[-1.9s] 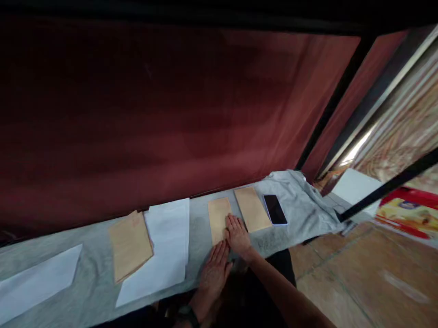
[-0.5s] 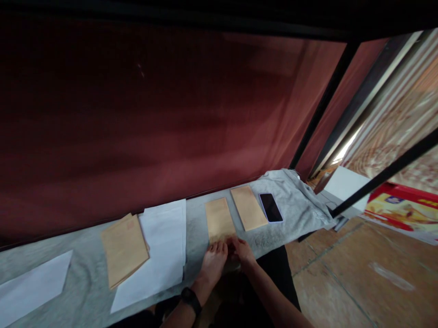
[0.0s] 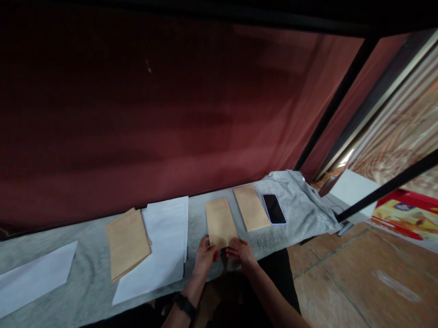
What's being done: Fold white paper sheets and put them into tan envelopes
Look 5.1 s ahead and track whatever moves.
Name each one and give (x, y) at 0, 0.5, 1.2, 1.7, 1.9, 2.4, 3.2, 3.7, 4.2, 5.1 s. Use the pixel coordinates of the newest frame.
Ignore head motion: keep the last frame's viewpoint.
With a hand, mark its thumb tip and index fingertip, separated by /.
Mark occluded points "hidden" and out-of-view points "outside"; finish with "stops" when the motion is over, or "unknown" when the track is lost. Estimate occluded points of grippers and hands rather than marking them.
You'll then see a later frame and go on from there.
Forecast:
left hand: (217, 243)/(213, 239) (216, 247)/(214, 242) (229, 223)/(230, 211) (227, 231)/(228, 219) (225, 246)/(228, 232) (229, 261)/(233, 244) (230, 263)/(232, 245) (224, 259)/(227, 240) (229, 228)/(228, 216) (224, 263)/(228, 246)
right hand: (229, 234)/(227, 243) (231, 249)/(226, 237) (230, 255)/(226, 240) (231, 255)/(227, 240) (233, 251)/(228, 238) (219, 221)/(218, 212) (219, 227)/(218, 216) (231, 258)/(226, 242) (236, 259)/(229, 246) (240, 257)/(233, 245)

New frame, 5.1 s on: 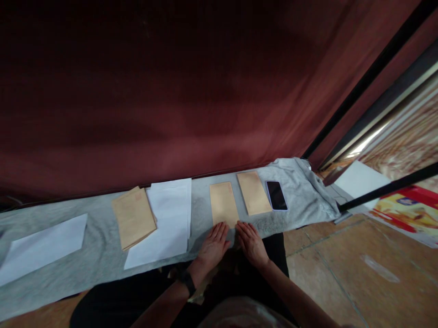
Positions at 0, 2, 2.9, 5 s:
left hand: (225, 242)/(229, 227) (224, 228)/(220, 224) (231, 211)/(231, 201) unknown
right hand: (241, 238)/(234, 227) (229, 227)/(228, 231) (229, 237)/(227, 222) (230, 239)/(232, 223)

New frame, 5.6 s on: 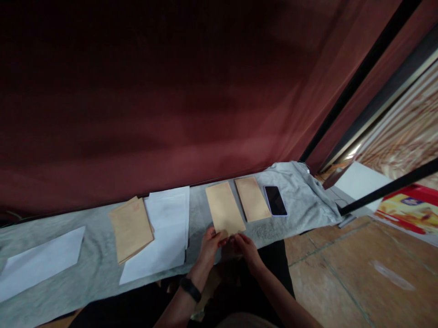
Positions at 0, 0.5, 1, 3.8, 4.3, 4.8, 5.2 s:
tan envelope: (224, 209) (244, 201) (252, 199) (250, 195) (250, 195) (250, 194) (253, 198)
left hand: (226, 232)/(223, 228) (226, 231)/(223, 227) (223, 233)/(222, 232) (248, 217)/(248, 210) unknown
right hand: (235, 234)/(232, 240) (246, 220)/(247, 229) (254, 213)/(254, 220) unknown

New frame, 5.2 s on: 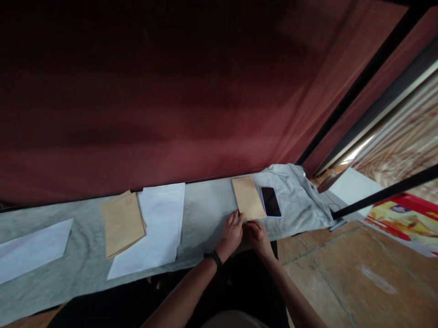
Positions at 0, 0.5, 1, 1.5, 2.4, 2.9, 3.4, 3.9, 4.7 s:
white paper sheet: (159, 223) (159, 223) (159, 223) (164, 223) (209, 214) stops
left hand: (239, 228)/(243, 215) (201, 247)/(200, 230) (169, 265)/(173, 251) (176, 251)/(184, 242) (206, 248)/(203, 233) (208, 234)/(206, 219) (209, 221)/(201, 210) (208, 202)/(208, 191) (202, 195)/(199, 187)
right hand: (252, 231)/(245, 225) (237, 240)/(230, 231) (228, 243)/(222, 231) (224, 237)/(221, 229) (230, 225)/(229, 217) (212, 230)/(213, 217) (224, 235)/(227, 218) (210, 200)/(209, 195) (208, 211)/(210, 200)

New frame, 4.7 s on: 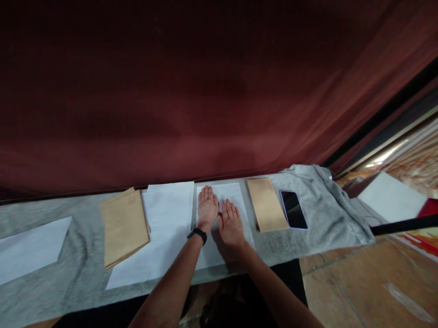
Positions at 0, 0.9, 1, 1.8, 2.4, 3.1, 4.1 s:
left hand: (214, 197)/(211, 187) (220, 266)/(214, 245) (221, 266)/(220, 245) (221, 256)/(222, 237) (221, 245)/(217, 228) (216, 270)/(217, 251) (202, 281)/(216, 267)
right hand: (221, 217)/(223, 203) (241, 262)/(244, 241) (236, 264)/(237, 243) (234, 253)/(233, 234) (228, 222)/(233, 208) (239, 252)/(241, 232) (259, 261)/(248, 245)

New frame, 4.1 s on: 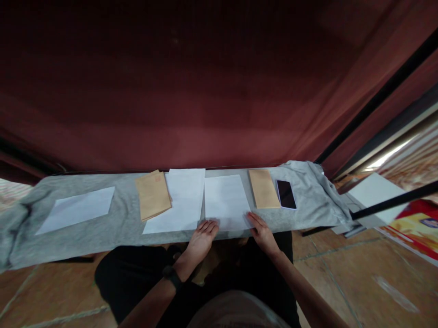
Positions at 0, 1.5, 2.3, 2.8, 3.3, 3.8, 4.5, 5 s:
left hand: (209, 234)/(220, 227) (222, 192)/(220, 184) (220, 190)/(215, 182) (222, 214)/(216, 203) (222, 232)/(221, 217) (213, 228)/(221, 221) (212, 222)/(208, 207) (209, 212)/(210, 214)
right hand: (254, 228)/(246, 214) (228, 190)/(228, 184) (230, 185)/(233, 177) (233, 211)/(236, 199) (242, 227)/(243, 211) (248, 231)/(244, 214) (252, 215)/(248, 215) (250, 215)/(248, 211)

